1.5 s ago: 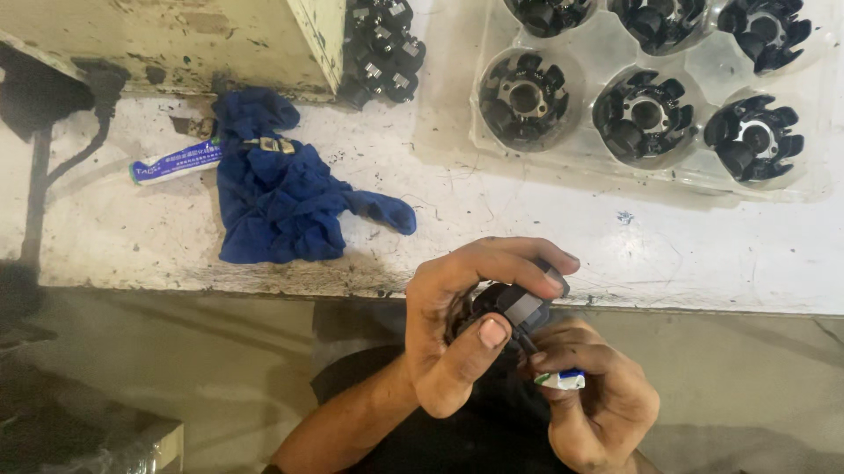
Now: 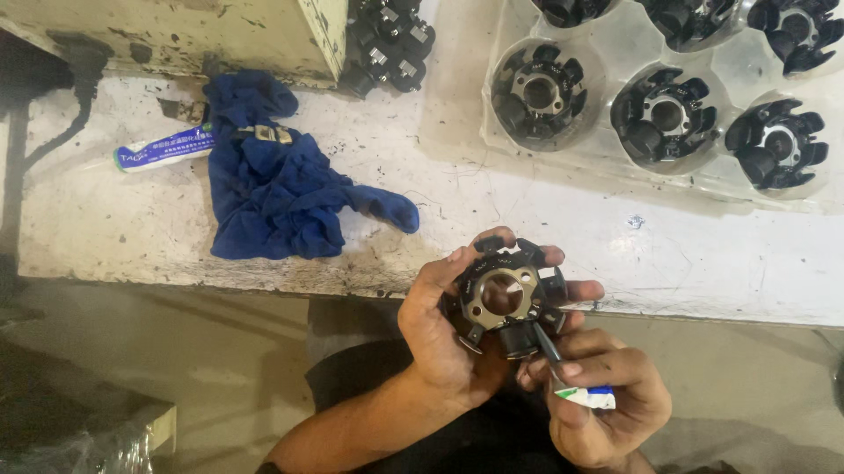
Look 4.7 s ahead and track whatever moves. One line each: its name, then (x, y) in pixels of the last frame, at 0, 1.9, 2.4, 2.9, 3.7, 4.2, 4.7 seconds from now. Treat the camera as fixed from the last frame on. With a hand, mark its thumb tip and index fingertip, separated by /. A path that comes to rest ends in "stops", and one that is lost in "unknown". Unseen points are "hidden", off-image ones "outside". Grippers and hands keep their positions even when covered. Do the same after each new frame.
black stator with metal hub: (502, 295) hidden outside stops
black stator with metal hub: hidden hidden hidden hidden (464, 255) (497, 272) (509, 286)
crumpled glue tube: (578, 390) (552, 302) (487, 358) (511, 320) (536, 355) (550, 389) (532, 376)
right hand: (566, 399)/(569, 372) (545, 296)/(548, 278) (486, 356)/(479, 336) (491, 331)/(509, 324) (531, 354)/(529, 340) (536, 391)/(547, 381) (520, 378)/(528, 367)

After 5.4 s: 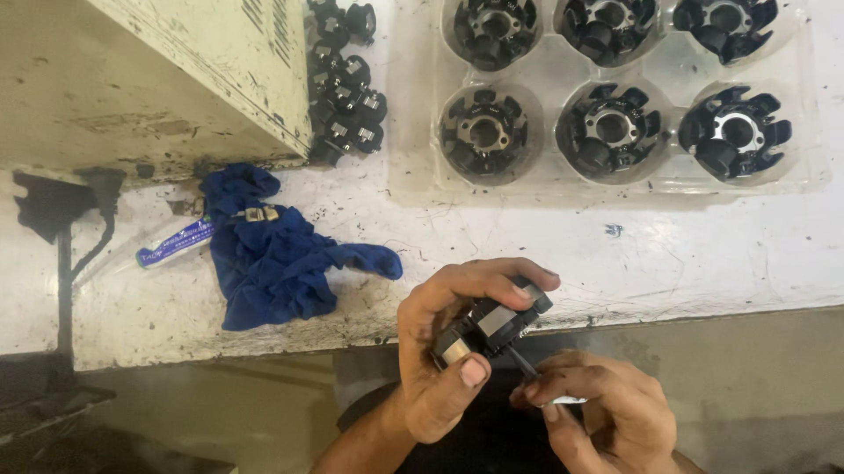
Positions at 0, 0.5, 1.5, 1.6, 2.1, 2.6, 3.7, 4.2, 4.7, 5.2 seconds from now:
black stator with metal hub: (492, 324) (491, 322) (487, 307) (490, 308) (500, 312) (504, 313) (436, 82) outside hidden hidden
crumpled glue tube: (557, 395) (551, 396) (573, 402) (578, 395) (572, 402) (577, 402) (563, 288) (510, 338) (526, 335) (579, 343)
left hand: (478, 356)/(515, 299) (476, 341)/(517, 293) (425, 265)/(496, 246) (429, 266)/(499, 247) (444, 267)/(512, 258) (450, 271)/(516, 262) (382, 32)/(441, 23) outside outside (561, 335)/(550, 287)
right hand: (556, 402)/(542, 391) (554, 399)/(544, 389) (557, 392)/(555, 377) (561, 383)/(561, 372) (554, 386)/(557, 380) (557, 383)/(562, 385) (561, 301)/(564, 287) (505, 357)/(502, 345) (518, 357)/(524, 344) (580, 363)/(572, 339)

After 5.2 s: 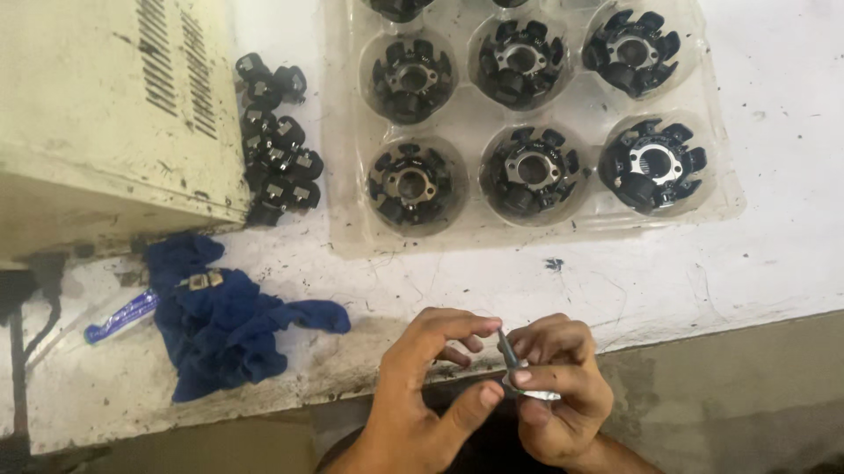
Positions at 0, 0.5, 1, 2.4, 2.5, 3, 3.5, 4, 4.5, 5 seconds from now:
crumpled glue tube: (525, 384) (479, 356) (464, 354) (385, 419) (328, 431) hidden hidden hidden hidden hidden
full blue and white glue tube: (121, 316) (121, 316) (121, 316) (121, 316) (121, 316) (121, 316) (121, 316) (121, 316) (112, 329) (422, 385)
left hand: (496, 386)/(485, 334) (461, 359)/(456, 345) (415, 339)/(426, 336) (360, 409)/(371, 397) (304, 425)/(320, 412) (303, 348)/(311, 343) (332, 338)/(335, 338) (251, 446)/(242, 408) (112, 355)/(101, 333) (413, 400)/(432, 366)
right hand: (526, 406)/(519, 380) (495, 349)/(497, 323) (474, 395)/(475, 318) (435, 415)/(436, 361) (428, 417)/(427, 354) (410, 417)/(404, 401) (403, 421)/(399, 385) (376, 428)/(369, 396) (417, 409)/(411, 392) (461, 399)/(473, 315)

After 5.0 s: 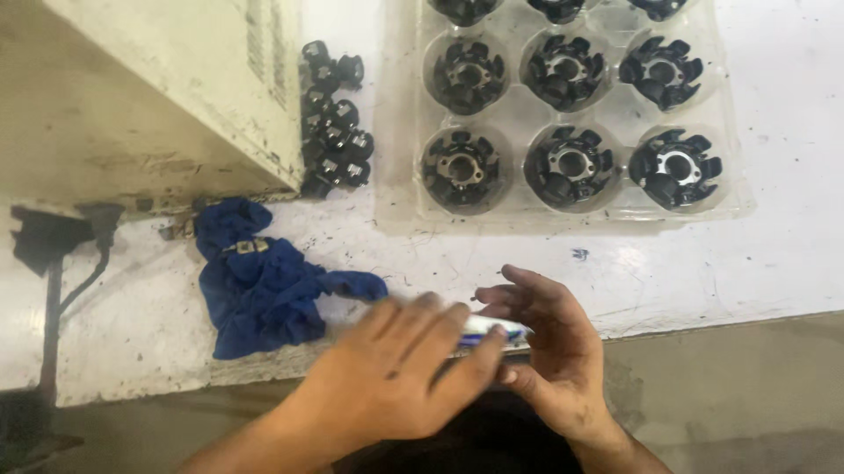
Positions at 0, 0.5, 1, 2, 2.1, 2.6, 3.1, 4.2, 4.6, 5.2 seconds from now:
black stator with metal hub: (557, 7) (557, 7) outside (432, 345) (431, 350) (434, 354) (433, 337) (421, 324) (440, 324) (443, 318)
full blue and white glue tube: (485, 332) (605, 287) (617, 288) (571, 381) (576, 385) (580, 391) (584, 390) (586, 384) (577, 385) (576, 387)
left hand: (464, 355)/(487, 322) (537, 34)/(532, 7) outside (427, 379)/(444, 316) (429, 388)/(447, 320) (434, 374)/(450, 313) (422, 354)/(442, 307) (355, 322)/(402, 278) (374, 312)/(423, 271) (379, 300)/(431, 269)
right hand: (499, 365)/(512, 291) (609, 316)/(609, 274) (620, 311)/(617, 274) (593, 417)/(616, 399) (598, 423)/(621, 405) (616, 425)/(631, 430) (633, 434)/(634, 425) (607, 416)/(637, 415) (598, 434)/(629, 418) (606, 434)/(627, 421)

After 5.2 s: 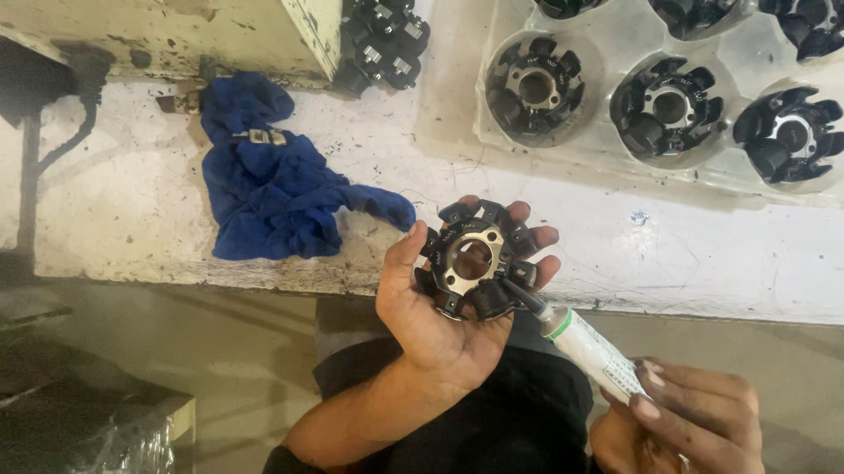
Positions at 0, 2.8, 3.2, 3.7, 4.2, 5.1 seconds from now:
black stator with metal hub: (473, 259) outside stops
black stator with metal hub: hidden hidden (481, 169) (494, 271) (490, 268) (472, 242)
full blue and white glue tube: (596, 355) (652, 289) (627, 310) (607, 348) (601, 346) (602, 343)
right hand: (612, 405)/(644, 398) (655, 298)/(686, 310) (623, 334)/(660, 336) (606, 361)/(658, 372) (616, 387)/(639, 389) (611, 381)/(643, 382)

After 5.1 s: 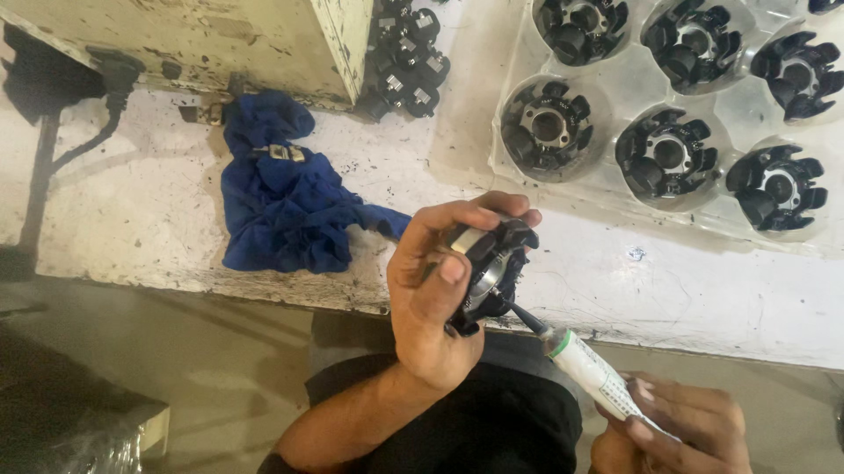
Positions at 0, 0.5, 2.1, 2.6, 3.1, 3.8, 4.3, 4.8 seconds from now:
black stator with metal hub: outside outside outside outside outside (516, 271) (446, 273) (375, 244)
full blue and white glue tube: (596, 375) (605, 371) (646, 322) (601, 346) (624, 317) (678, 316) (614, 391) (578, 381)
left hand: (450, 259)/(488, 228) (421, 242)/(482, 211) unknown
right hand: (603, 413)/(635, 416) (603, 387)/(651, 412) (651, 340)/(670, 348) (599, 355)/(628, 375) (626, 334)/(654, 351) (673, 334)/(705, 340) (601, 397)/(652, 424) (577, 397)/(617, 412)

